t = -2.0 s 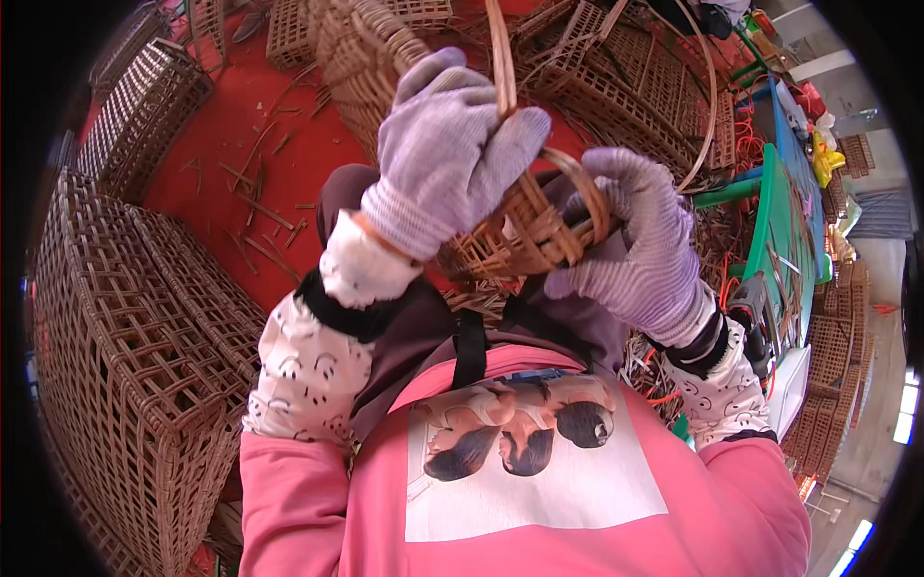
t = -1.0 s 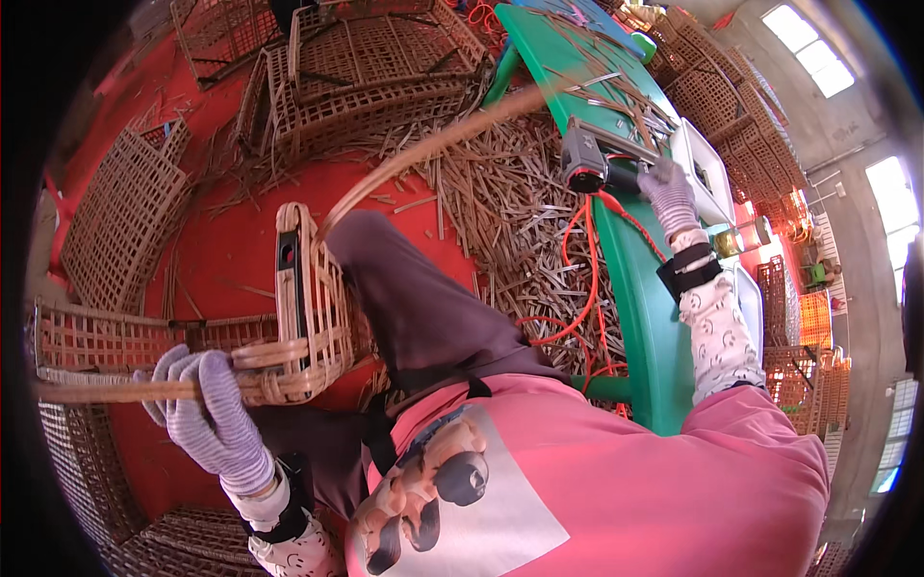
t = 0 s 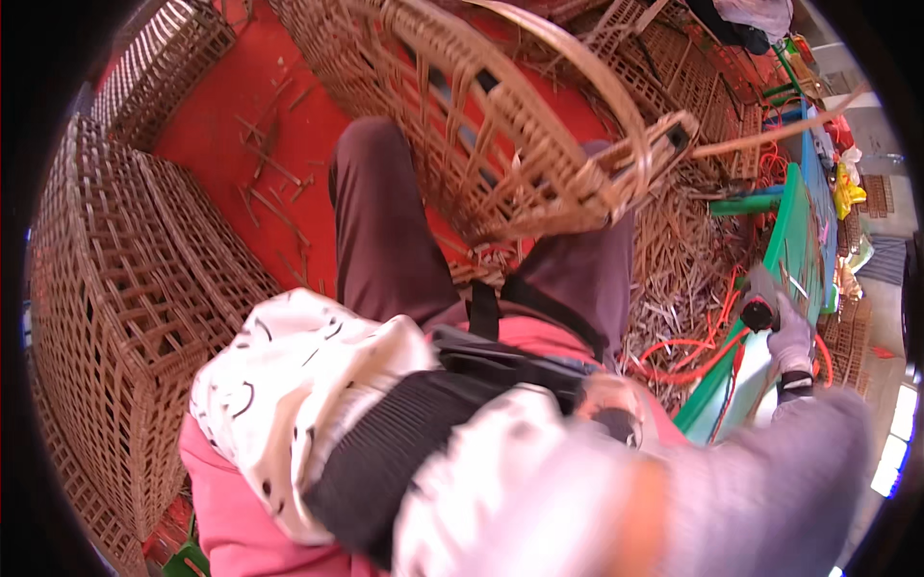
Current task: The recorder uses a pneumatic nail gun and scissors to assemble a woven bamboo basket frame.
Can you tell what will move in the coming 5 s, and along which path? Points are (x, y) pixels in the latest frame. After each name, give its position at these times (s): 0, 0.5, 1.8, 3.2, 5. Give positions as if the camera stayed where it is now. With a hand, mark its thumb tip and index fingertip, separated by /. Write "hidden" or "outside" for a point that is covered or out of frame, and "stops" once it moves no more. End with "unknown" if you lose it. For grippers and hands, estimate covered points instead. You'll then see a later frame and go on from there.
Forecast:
woven bamboo basket frame: (484, 137) (484, 137) (440, 81) (417, 62) (522, 158)
gray pneumatic nail gun: (761, 300) (775, 329) (835, 246) (788, 320) hidden
left hand: (603, 510)/(625, 486) (456, 535)/(576, 514) (598, 253)/(633, 196) (588, 237)/(579, 172) (504, 17)/(538, 59)
right hand: (778, 329)/(777, 288) (765, 388)/(769, 342) (825, 303)/(802, 289) (771, 351)/(777, 332) (736, 317)/(727, 203)

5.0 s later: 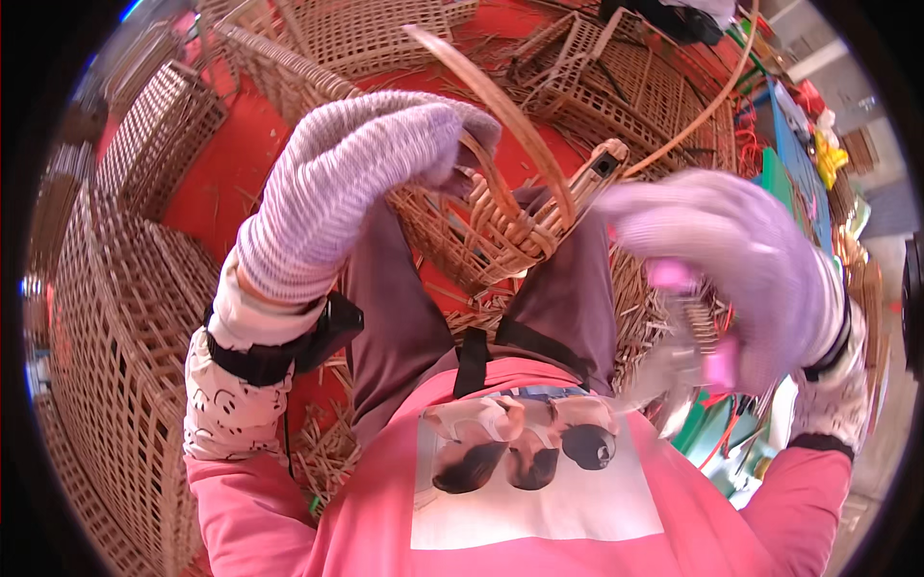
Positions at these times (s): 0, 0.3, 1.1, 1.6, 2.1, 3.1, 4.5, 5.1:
woven bamboo basket frame: (469, 224) (462, 222) (475, 243) (477, 266) (457, 254) (439, 198) (537, 218) (417, 240)
pink-handled scissors: (686, 332) (601, 195) (579, 195) (564, 205) (589, 188) (837, 174) hidden hidden
short bamboo strip offcut: (488, 173) (463, 168) (460, 184) (524, 159) (461, 198) (413, 262) hidden hidden
left hand: (419, 113)/(469, 131) (388, 125)/(426, 169) (333, 228)/(402, 197) (374, 322)/(302, 225) (208, 105)/(307, 90) (447, 267)/(404, 265) (546, 265)/(515, 215) (398, 309)/(372, 253)
right hand: (701, 332)/(672, 225) (645, 195)/(601, 156) (613, 184)/(564, 157) (595, 187)/(551, 167) (645, 190)/(610, 163) (816, 190)/(833, 129) (563, 225)/(592, 187) (481, 271)/(490, 215)

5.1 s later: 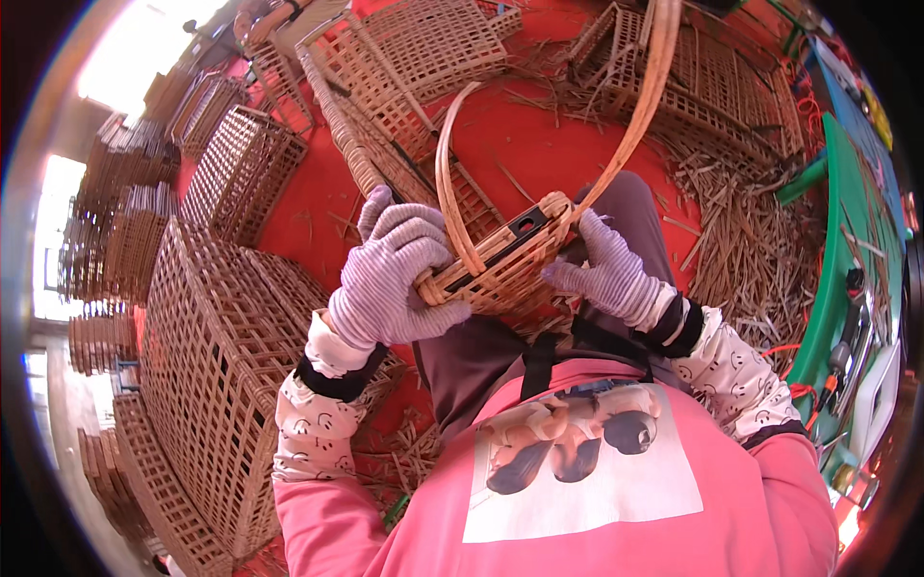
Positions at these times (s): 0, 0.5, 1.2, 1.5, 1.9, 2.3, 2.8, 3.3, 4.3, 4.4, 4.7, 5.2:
woven bamboo basket frame: (469, 245) (456, 262) (487, 308) (480, 257) (494, 216) (461, 197) (344, 150) (367, 163) (416, 114) (416, 120) (429, 158) (439, 218)
long bamboo strip: (647, 101) (647, 101) (647, 101) (647, 101) (647, 101) (647, 101) (597, 18) (435, 55) (401, 124) (407, 155) (414, 180) (432, 239)
left hand: (466, 305)/(439, 260) (403, 261)/(400, 269) (449, 220)/(468, 219) (414, 179)/(422, 174) (413, 156)/(428, 161) (385, 178)/(402, 169) (464, 210)/(452, 167) (526, 207)/(475, 192) (506, 224)/(471, 175) (493, 226)/(485, 183) (490, 235)/(486, 198) (492, 279)/(482, 264)
right hand: (543, 271)/(549, 220) (537, 258)/(539, 228) (553, 272)/(552, 229) (510, 264)/(550, 178) (507, 270)/(558, 233) (534, 286)/(534, 272) (518, 185)/(493, 167) (484, 79)/(477, 122) (421, 162)/(430, 174) (446, 213)/(454, 216) (493, 166)/(484, 152) (508, 193)/(484, 176)

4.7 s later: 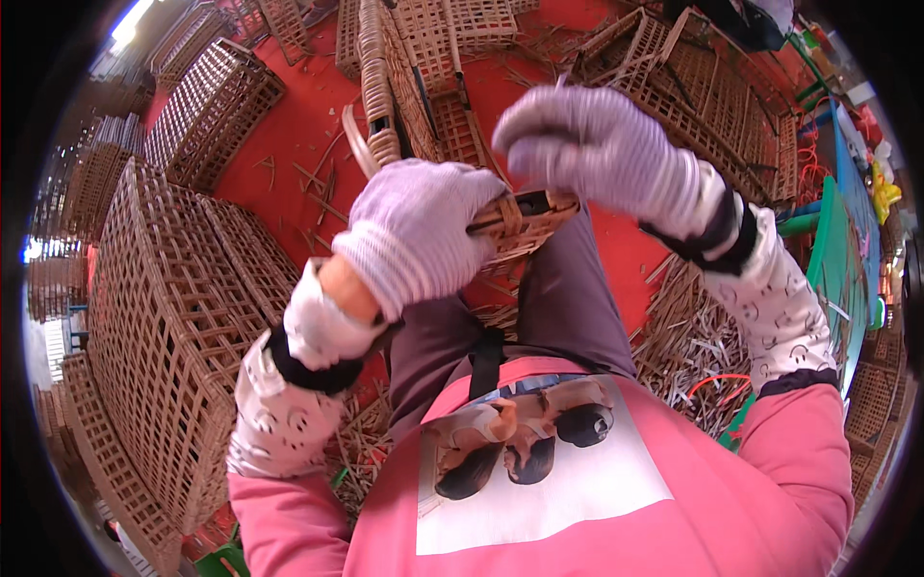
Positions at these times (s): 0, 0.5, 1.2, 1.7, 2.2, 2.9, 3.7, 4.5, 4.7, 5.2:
woven bamboo basket frame: (440, 151) (452, 206) (443, 197) (448, 210) (444, 197) (495, 250) (494, 243) (486, 230) (442, 206) (446, 205)
long bamboo strip: (402, 160) (412, 243) (450, 445) (507, 284) (512, 277) (525, 260) (497, 182) (498, 239) (498, 260) (498, 324)
left hand: (485, 245)/(486, 200) (486, 305)/(477, 284) (479, 370)/(487, 335) (474, 280)/(483, 249) (472, 223)/(484, 211) (658, 144)/(631, 102) outside (442, 158)/(446, 129) (487, 277)/(470, 238) (487, 371)/(517, 333)
right hand: (509, 169)/(499, 149) (517, 203)/(492, 176) (511, 201)/(497, 181) (512, 204)/(496, 181) (514, 204)/(494, 181) (518, 208)/(498, 181) (490, 232)/(494, 174) (503, 214)/(481, 182) (489, 226)/(472, 187) (499, 213)/(479, 182)

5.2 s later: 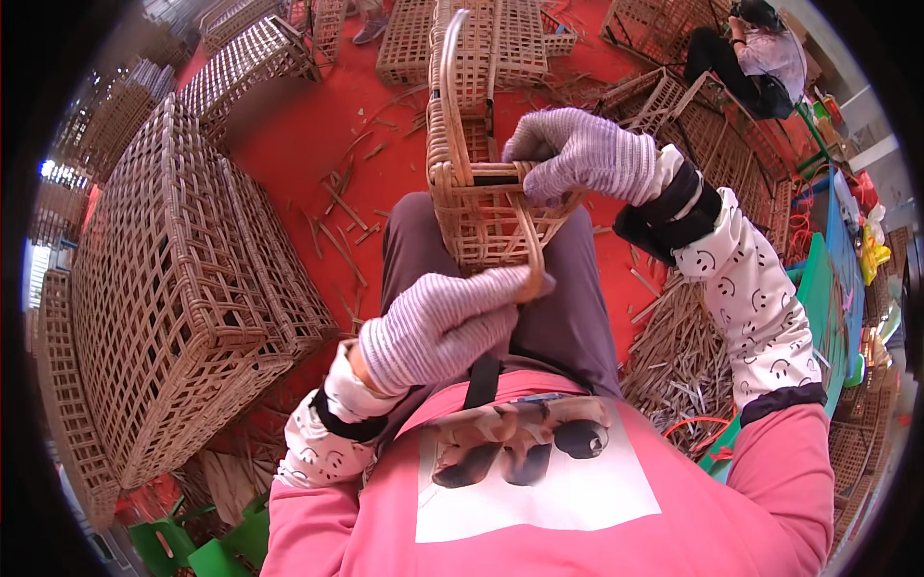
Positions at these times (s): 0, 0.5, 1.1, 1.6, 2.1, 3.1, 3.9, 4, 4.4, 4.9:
woven bamboo basket frame: (484, 180) (485, 178) (493, 179) (490, 175) (515, 209) (495, 136) (497, 153) (497, 168) (505, 168) (512, 152)
long bamboo strip: (531, 252) (552, 310) (517, 220) (529, 222) (553, 140) (504, 131) (525, 123) (525, 139) (503, 149) (502, 142)
left hand: (503, 318)/(536, 284) (529, 266)/(550, 237) (501, 238)/(505, 229) (511, 206)/(501, 194) (585, 103)/(587, 79) (494, 49)/(494, 49) (509, 54)/(498, 67) (528, 50)/(513, 62) (503, 58)/(503, 63) (490, 48)/(497, 49)
right hand: (529, 194)/(514, 169) (529, 186)/(509, 165) (533, 184)/(514, 165) (535, 185)/(514, 164) (540, 193)/(499, 167) (516, 186)/(477, 203) (569, 244)/(540, 181) (562, 231)/(535, 143) (569, 226)/(574, 175) (559, 243)/(552, 198)

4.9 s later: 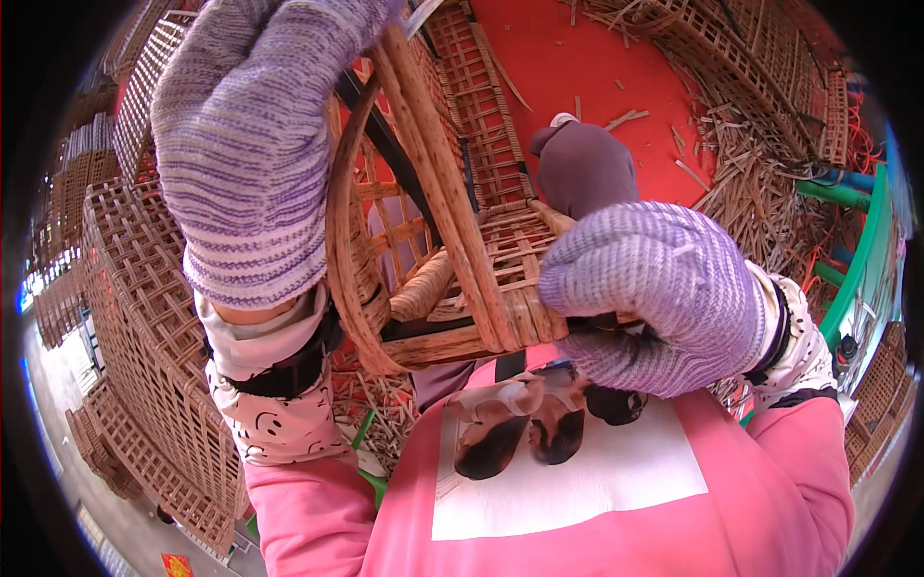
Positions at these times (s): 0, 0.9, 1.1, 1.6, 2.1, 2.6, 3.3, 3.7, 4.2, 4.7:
woven bamboo basket frame: (455, 260) (442, 274) (465, 247) (418, 260) (415, 251) (441, 254) (416, 232) (419, 230) (443, 243) (466, 268)
long bamboo strip: (440, 188) (459, 185) (416, 192) (454, 140) (482, 237) (506, 329) (506, 269) (502, 261) (473, 314) (409, 435)
left hand: outside (298, 2)/outside (239, 31)/outside outside (486, 339)/(463, 281) (431, 327)/(441, 306) (472, 281)/(515, 260) (495, 262)/(516, 247) (453, 304)/(406, 304) (200, 389)/(105, 364)
right hand: (569, 343)/(552, 292) (574, 340)/(559, 269) (560, 338)/(557, 280) (526, 330)/(483, 283) (499, 298)/(455, 217) (511, 274)/(454, 208) (508, 264)/(461, 198) (507, 255)/(459, 200) (487, 264)/(446, 211) (481, 282)/(441, 226)

